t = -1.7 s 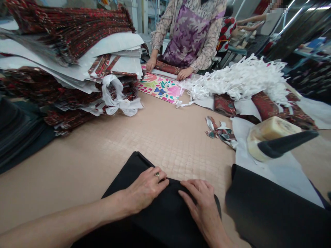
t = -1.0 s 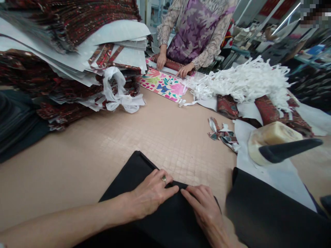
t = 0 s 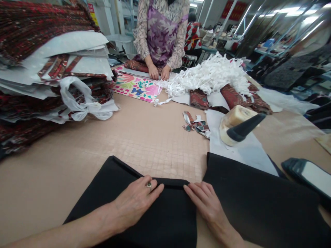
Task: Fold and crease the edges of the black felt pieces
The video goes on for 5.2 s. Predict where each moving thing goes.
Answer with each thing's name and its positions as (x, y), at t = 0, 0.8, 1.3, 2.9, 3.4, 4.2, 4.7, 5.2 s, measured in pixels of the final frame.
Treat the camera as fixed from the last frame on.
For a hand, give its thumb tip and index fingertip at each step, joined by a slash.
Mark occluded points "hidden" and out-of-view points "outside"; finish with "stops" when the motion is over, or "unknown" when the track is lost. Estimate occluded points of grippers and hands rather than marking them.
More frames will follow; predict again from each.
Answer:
black felt piece: (147, 217) (149, 222) (151, 220) (115, 216) hidden hidden hidden hidden
black felt piece: hidden hidden hidden hidden (102, 223) (106, 199) (95, 203) (98, 201)
left hand: (144, 199)/(163, 187) (172, 196)/(188, 189) (172, 198)/(191, 190) (108, 170)/(108, 174) (103, 183)/(109, 180) (107, 171)/(109, 166) (94, 179)/(95, 186) (100, 181)/(108, 168)
right hand: (197, 199)/(184, 188) (202, 199)/(192, 189) (201, 194)/(195, 188) (171, 201)/(173, 204) (126, 201)/(129, 189) (124, 181)/(128, 180) (113, 183)/(115, 176) (118, 182)/(114, 181)

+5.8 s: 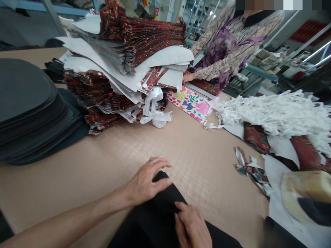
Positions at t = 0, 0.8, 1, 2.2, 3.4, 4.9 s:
black felt piece: (158, 220) (178, 240) (173, 236) (158, 205) (159, 206) (162, 212)
left hand: (169, 188)/(174, 177) (160, 216)/(169, 219) (171, 204)/(170, 204) (163, 179)/(163, 182) (163, 183)/(163, 182) (161, 177)/(161, 182)
right hand: (180, 215)/(176, 214) outside unknown

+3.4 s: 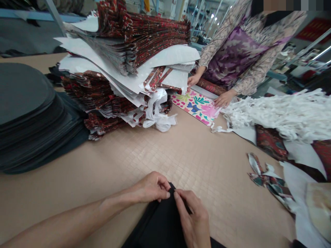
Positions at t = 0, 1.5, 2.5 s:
black felt piece: (164, 226) (168, 234) outside
left hand: (169, 197)/(169, 195) (166, 189)/(166, 195) (171, 214)/(182, 207)
right hand: (176, 197)/(173, 193) (192, 225)/(188, 216) (207, 239)/(197, 225)

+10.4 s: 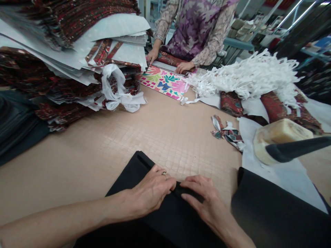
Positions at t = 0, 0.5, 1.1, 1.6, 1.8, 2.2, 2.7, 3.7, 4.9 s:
black felt piece: (161, 219) (160, 222) (166, 217) (162, 222) (162, 215) (165, 212) (166, 214) (174, 211) (177, 215)
left hand: (166, 188)/(170, 195) (167, 193)/(171, 197) (170, 195)/(173, 193) (177, 192)/(180, 194) (168, 187)/(177, 188) (167, 192)/(176, 189) (162, 201)/(180, 189) (165, 195)/(181, 193) (196, 205)/(215, 198)
right hand: (183, 194)/(178, 188) (178, 207)/(176, 193) (219, 224)/(222, 207) (184, 198)/(181, 194) (187, 194)/(183, 191) (197, 200)/(185, 191) (201, 204)/(189, 190) (218, 215)/(203, 197) (236, 217)/(226, 201)

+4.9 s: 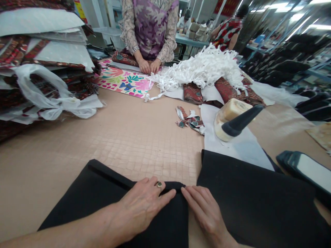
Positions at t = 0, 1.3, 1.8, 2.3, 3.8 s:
black felt piece: (137, 224) (126, 221) (103, 228) hidden hidden
black felt piece: hidden hidden hidden (98, 236) (65, 221)
left hand: (156, 206)/(175, 191) (110, 207)/(131, 188) (95, 181)/(100, 181) unknown
right hand: (194, 204)/(183, 191) (178, 206)/(171, 193) (161, 201)/(161, 199) (132, 239)/(125, 234) (103, 200)/(96, 199)

